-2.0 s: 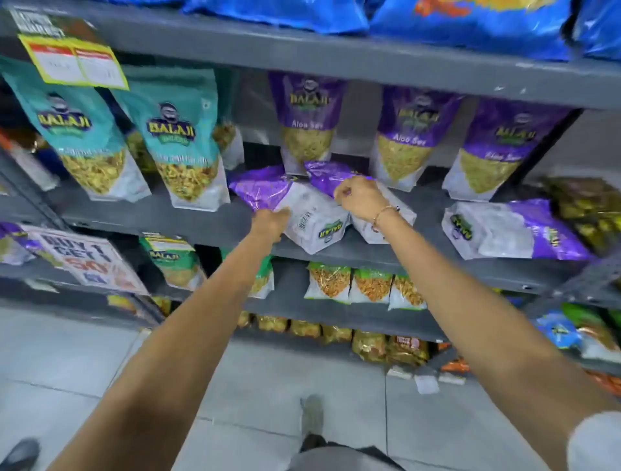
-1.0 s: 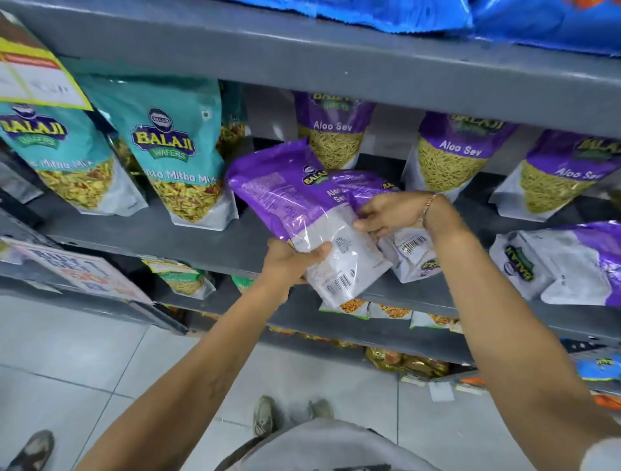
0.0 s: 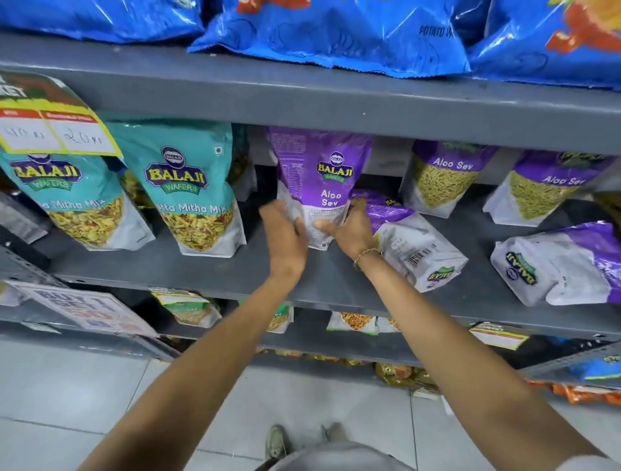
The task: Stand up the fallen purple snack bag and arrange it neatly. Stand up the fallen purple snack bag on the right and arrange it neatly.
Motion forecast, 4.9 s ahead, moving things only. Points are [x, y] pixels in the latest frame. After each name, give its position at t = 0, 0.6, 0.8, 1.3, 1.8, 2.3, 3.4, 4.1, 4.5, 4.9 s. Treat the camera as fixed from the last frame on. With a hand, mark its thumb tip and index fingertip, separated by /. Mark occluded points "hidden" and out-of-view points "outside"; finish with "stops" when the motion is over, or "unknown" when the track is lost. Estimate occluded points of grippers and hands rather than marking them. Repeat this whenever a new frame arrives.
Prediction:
purple Balaji Aloo Sev snack bag: [318, 185] [302, 183] [299, 181] [300, 182] [303, 186] [283, 195] stops
purple Balaji Aloo Sev snack bag: [408, 241] [408, 241] [408, 241] [408, 241] [408, 241] [408, 241] [414, 192] [425, 191] [414, 191] [419, 190]
left hand: [298, 220]/[288, 207] [310, 216]/[272, 203] [292, 212]/[268, 191] [294, 223]/[270, 190] [293, 237]/[268, 208] [378, 251]/[365, 263] [395, 219]/[385, 208] [437, 235]/[389, 203] [390, 219]/[380, 196] [414, 227]/[395, 199]
right hand: [314, 224]/[343, 207] [343, 236]/[337, 216] [325, 213]/[345, 187] [314, 214]/[329, 192] [310, 234]/[330, 210] [447, 221]/[441, 229] [419, 229]/[431, 205] [430, 253]/[431, 235] [416, 231]/[444, 195] [404, 233]/[425, 198]

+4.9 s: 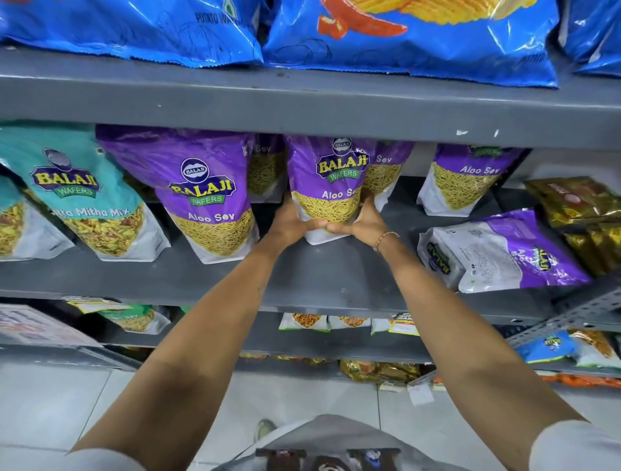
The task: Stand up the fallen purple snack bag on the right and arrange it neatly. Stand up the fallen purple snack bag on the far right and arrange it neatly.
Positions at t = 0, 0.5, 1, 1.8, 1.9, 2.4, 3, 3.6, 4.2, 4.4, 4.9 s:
purple Balaji Aloo Sev snack bag: [329, 185] [324, 197] stops
purple Balaji Aloo Sev snack bag: [500, 253] [500, 253] [500, 253] [486, 250] [487, 249] [460, 199] [422, 194] [425, 199] [427, 194] [424, 193] [428, 204]
left hand: [332, 223]/[317, 195] [314, 245]/[301, 212] [367, 256]/[360, 253] [467, 228]/[441, 231] [470, 237]/[446, 237] [456, 254]/[446, 217] [418, 247]/[387, 224] [451, 249]/[407, 223] [430, 246]/[422, 222] [429, 247]/[411, 213] [420, 264]/[395, 226]
right hand: [325, 229]/[349, 193] [318, 253]/[342, 220] [386, 257]/[380, 242] [490, 262]/[473, 272] [491, 264]/[475, 270] [467, 240]/[491, 227] [437, 237]/[450, 210] [459, 264]/[453, 247] [437, 245]/[449, 204] [433, 245]/[446, 205] [440, 264]/[452, 231]

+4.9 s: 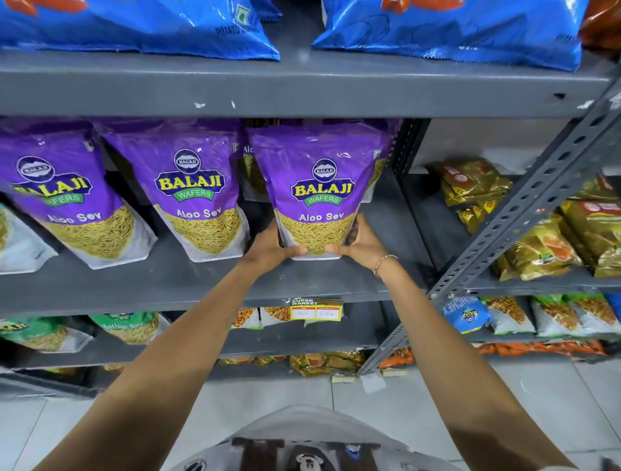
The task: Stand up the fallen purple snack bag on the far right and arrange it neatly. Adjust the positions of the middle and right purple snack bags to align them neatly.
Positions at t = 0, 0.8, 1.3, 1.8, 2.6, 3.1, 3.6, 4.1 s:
purple Balaji Aloo Sev snack bag: [189, 189] [189, 189] [189, 189] [189, 189] [189, 189] [197, 185] [258, 189] [240, 193]
purple Balaji Aloo Sev snack bag: [317, 190] [359, 188] [371, 187] [375, 188] [387, 187] stops
left hand: [309, 248]/[290, 215] [349, 252]/[327, 223] [359, 252]/[337, 221] [360, 252]/[339, 221] [246, 254]/[244, 255] [213, 254]/[185, 237] [260, 254]/[238, 233] [262, 254]/[241, 225]
right hand: [321, 246]/[340, 215] [364, 253]/[374, 224] [436, 173]/[466, 152] [450, 138]/[440, 127] [295, 213]/[289, 210] [216, 248]/[235, 215] [263, 250]/[284, 221] [284, 155]/[287, 145]

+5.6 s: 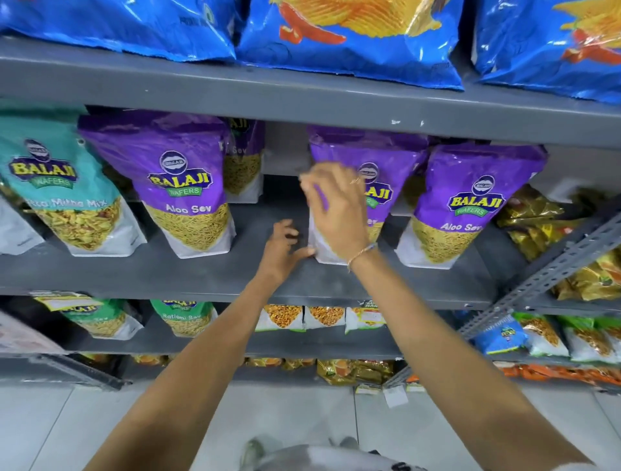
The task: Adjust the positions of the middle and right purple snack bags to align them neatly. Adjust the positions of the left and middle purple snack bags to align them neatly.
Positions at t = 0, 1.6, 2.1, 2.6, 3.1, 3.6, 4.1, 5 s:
purple Balaji Aloo Sev snack bag: [177, 185] [206, 186] [201, 186] [193, 186] [212, 183] [209, 186] [207, 187] [202, 190]
purple Balaji Aloo Sev snack bag: [359, 194] [342, 194] [342, 194] [342, 194] [342, 194] [338, 198] [339, 200] [348, 201]
left hand: [312, 251]/[293, 227] [215, 248]/[186, 217] [215, 244]/[191, 218] [212, 247]/[191, 222] [214, 246]/[192, 223] [212, 248]/[191, 222] [212, 248]/[191, 221] [335, 260]/[297, 217]
right hand: [309, 182]/[306, 180] [220, 185]/[265, 160] [186, 112]/[199, 97] [188, 139]/[200, 131] [348, 237]/[379, 231] [328, 255]/[343, 228] [328, 256]/[345, 228] [440, 252]/[476, 247]

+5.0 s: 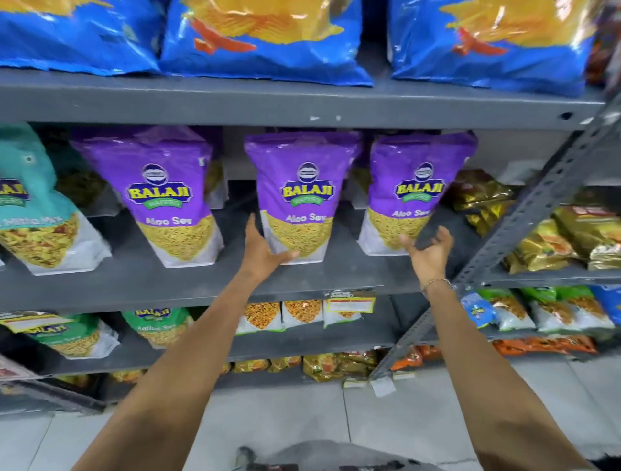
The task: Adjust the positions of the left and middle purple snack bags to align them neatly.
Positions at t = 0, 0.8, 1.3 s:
left hand: [300, 255]/[263, 216] [302, 251]/[273, 236] [304, 252]/[273, 237]
right hand: [400, 239]/[434, 231] [402, 257]/[414, 223] [402, 257]/[412, 225]

